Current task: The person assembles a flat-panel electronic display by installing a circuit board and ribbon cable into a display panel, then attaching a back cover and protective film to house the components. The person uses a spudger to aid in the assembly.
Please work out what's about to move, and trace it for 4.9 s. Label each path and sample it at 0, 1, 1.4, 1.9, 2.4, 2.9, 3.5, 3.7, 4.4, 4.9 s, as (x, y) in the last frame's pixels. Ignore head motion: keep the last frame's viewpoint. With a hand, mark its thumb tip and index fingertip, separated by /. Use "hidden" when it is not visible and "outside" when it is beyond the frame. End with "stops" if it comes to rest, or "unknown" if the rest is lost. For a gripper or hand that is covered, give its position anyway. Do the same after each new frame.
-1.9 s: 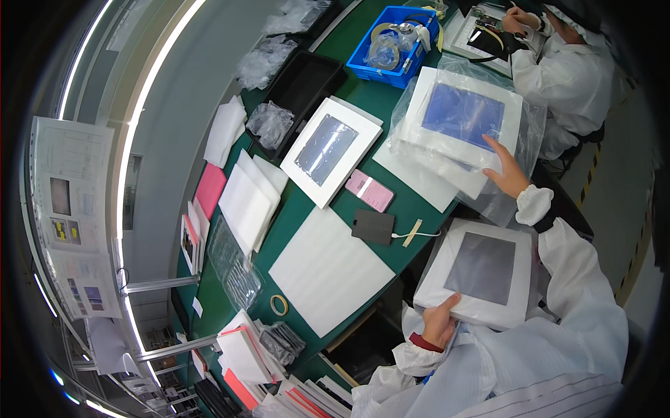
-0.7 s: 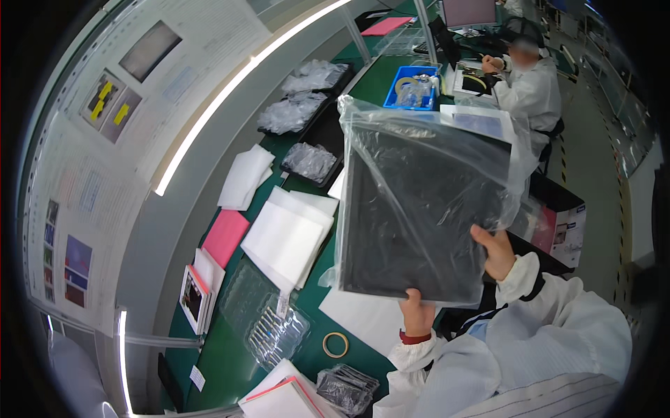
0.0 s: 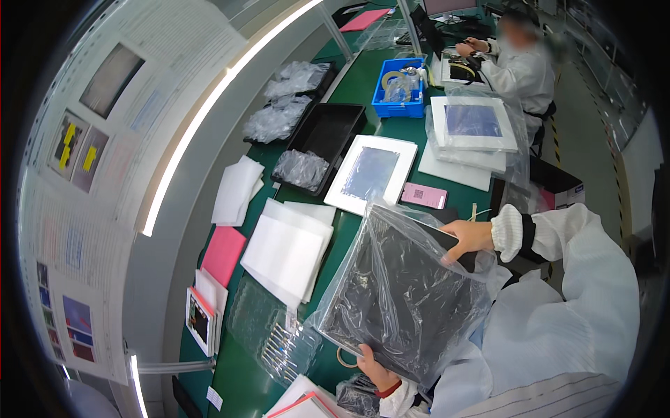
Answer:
white-framed display panel: hidden hidden hidden hidden (402, 297) hidden hidden hidden (403, 313) (403, 313)
black plastic back cover: (403, 298) (595, 132) (546, 126) (438, 238) (409, 300) (409, 298) (409, 299) (410, 297) (410, 304) (409, 303)
clear plastic bag: (403, 291) (464, 136) (455, 125) (466, 129) stops
left hand: (367, 344)/(364, 333) (419, 158)/(417, 160) (431, 163)/(415, 170) (403, 294)/(398, 295) (380, 340)/(374, 344) (381, 338)/(374, 341) (378, 339)/(368, 343) (388, 340)/(371, 342) (391, 359)/(375, 362) (393, 354)/(381, 357)
right hand: (446, 265)/(433, 250) (625, 166)/(615, 168) (590, 137)/(586, 135) (482, 209)/(461, 195) (428, 260)/(432, 249) (428, 259)/(433, 249) (424, 258)/(426, 244) (425, 254)/(426, 243) (435, 263)/(429, 253) (437, 283)/(420, 259)

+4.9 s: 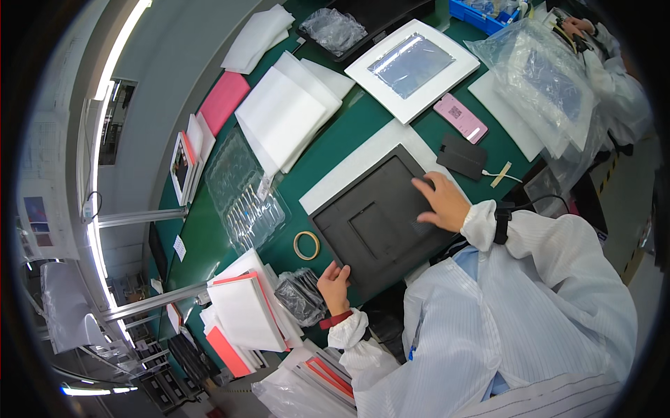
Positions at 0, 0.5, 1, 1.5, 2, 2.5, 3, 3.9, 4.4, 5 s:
white-framed display panel: (382, 219) (382, 219) (394, 215) (370, 227) (384, 220) (393, 220) (358, 190) (387, 213) stops
black plastic back cover: (385, 222) (392, 215) (471, 157) (408, 191) (387, 219) (393, 222) (363, 193) (392, 210) (391, 208) (297, 266)
left hand: (346, 266)/(334, 261) (339, 251)/(331, 238) (347, 247)/(338, 243) (338, 242)/(327, 235) (325, 223)/(310, 218) (359, 177)/(348, 183) (312, 210)/(319, 214) (365, 264)/(347, 255) (386, 281)/(356, 257) (356, 281)/(346, 278)
right hand: (424, 218)/(420, 182) (423, 267)/(419, 222) (490, 218)/(490, 209) (435, 251)/(435, 217) (405, 266)/(385, 248) (413, 258)/(423, 255) (423, 201)/(437, 178) (451, 189)/(456, 175) (432, 202)/(437, 184) (422, 223)/(419, 216)

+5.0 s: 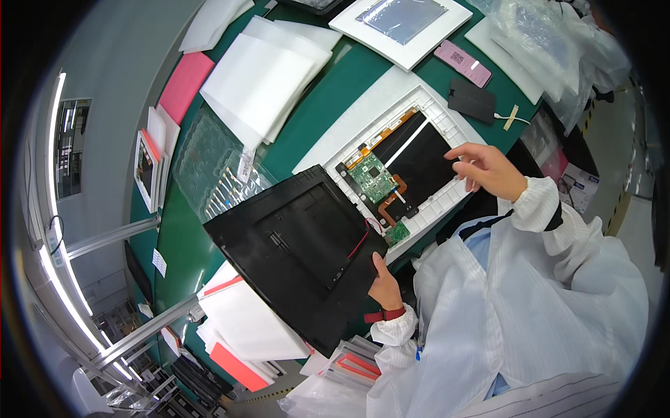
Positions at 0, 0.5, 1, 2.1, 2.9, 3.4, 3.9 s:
black plastic back cover: (304, 251) (299, 262) (304, 265) (326, 266) (312, 273) (288, 277) (301, 268)
left hand: (378, 255)/(364, 253) (374, 263)/(369, 259) (380, 261)/(370, 267) (412, 262)/(408, 252) (398, 254)/(391, 256) (393, 259)/(378, 262) (393, 258)/(382, 259)
right hand: (458, 167)/(451, 161) (485, 166)/(483, 155) (382, 233)/(382, 227) (396, 238)/(394, 232) (458, 183)/(452, 166) (490, 154)/(486, 140) (494, 150)/(491, 141)

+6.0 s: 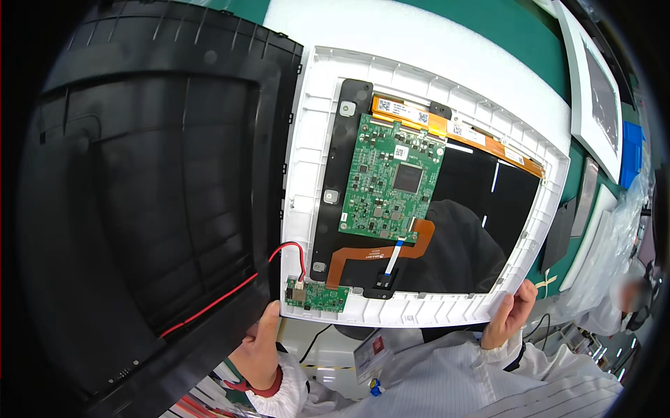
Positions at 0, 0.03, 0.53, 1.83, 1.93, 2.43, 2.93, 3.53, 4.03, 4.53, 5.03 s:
white-framed display panel: (431, 193) (431, 193) (408, 213) (416, 204) (415, 209) (432, 246) (390, 243) (397, 266) (397, 274) (395, 274) (404, 256)
black plastic back cover: (157, 199) (157, 198) (137, 193) (118, 198) (103, 195) (104, 131) (246, 34) (292, 119) (277, 124) (283, 131) (232, 72)
left hand: (271, 303)/(253, 298) (271, 304)/(253, 299) (264, 312)/(223, 291) (260, 307)/(211, 280) (258, 303)/(211, 278) (226, 284)/(172, 257) (243, 189)/(218, 176) (250, 239)/(218, 213) (245, 246)/(201, 210) (252, 246)/(206, 206) (247, 245)/(189, 205)
right hand: (510, 297)/(519, 283) (511, 297)/(518, 283) (502, 301)/(512, 287) (507, 285)/(511, 287) (504, 292)/(510, 293) (445, 359)/(448, 324) (353, 369)/(354, 353) (374, 379)/(373, 369) (375, 381)/(372, 367) (374, 381)/(371, 369) (391, 380)/(389, 365)

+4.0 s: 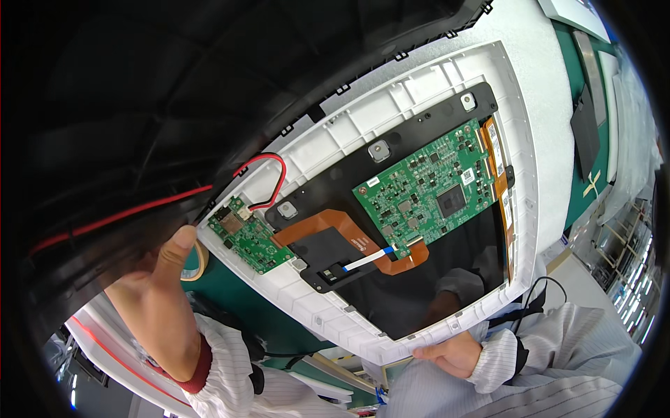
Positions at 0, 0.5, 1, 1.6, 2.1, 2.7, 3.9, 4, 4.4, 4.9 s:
white-framed display panel: (408, 219) (407, 220) (405, 195) (414, 104) (331, 115) (306, 146) (245, 85) (185, 84) (277, 136) (139, 220)
black plastic back cover: (178, 110) (179, 113) (129, 97) (116, 313) (237, 159) (316, 91) (321, 94) (278, 72) (190, 163) (197, 164)
left hand: (188, 231)/(145, 212) (187, 229)/(141, 206) (190, 230)/(133, 212) (276, 359)/(255, 353) (334, 349)/(312, 350) (373, 312)/(343, 303) (161, 205)/(154, 151) (168, 266)/(148, 202) (330, 241)/(304, 199) (358, 357)/(261, 339)
right hand: (415, 352)/(411, 336) (415, 352)/(411, 338) (433, 348)/(430, 330) (608, 189)/(574, 121) (512, 56)/(446, 30) (417, 362)/(428, 241) (496, 156)/(521, 76) unknown

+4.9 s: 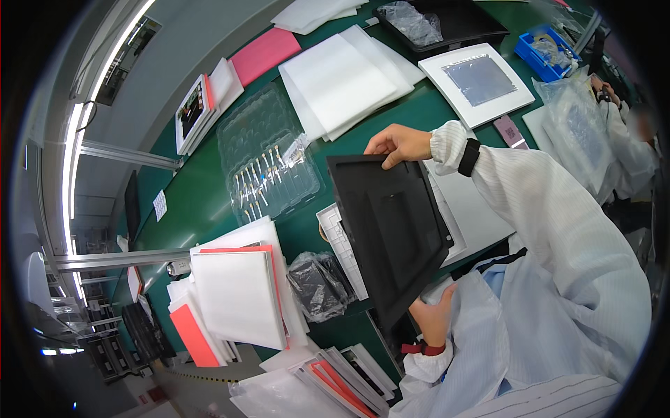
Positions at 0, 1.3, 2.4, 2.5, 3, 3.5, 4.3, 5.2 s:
black plastic back cover: (389, 230) (493, 182) (480, 203) stops
left hand: (449, 281)/(418, 274) (419, 288)/(415, 285) (410, 260)/(406, 264) (410, 245)/(405, 246) (412, 228)/(408, 221) (409, 232)/(405, 221) (405, 262)/(398, 261) (407, 262)/(402, 262)
right hand: (388, 172)/(365, 164) (542, 198)/(534, 193) (412, 208)/(407, 208) (411, 214)/(406, 213) (410, 211)/(407, 209) (408, 213)/(406, 211) (404, 219)/(403, 215) (415, 211)/(416, 205)

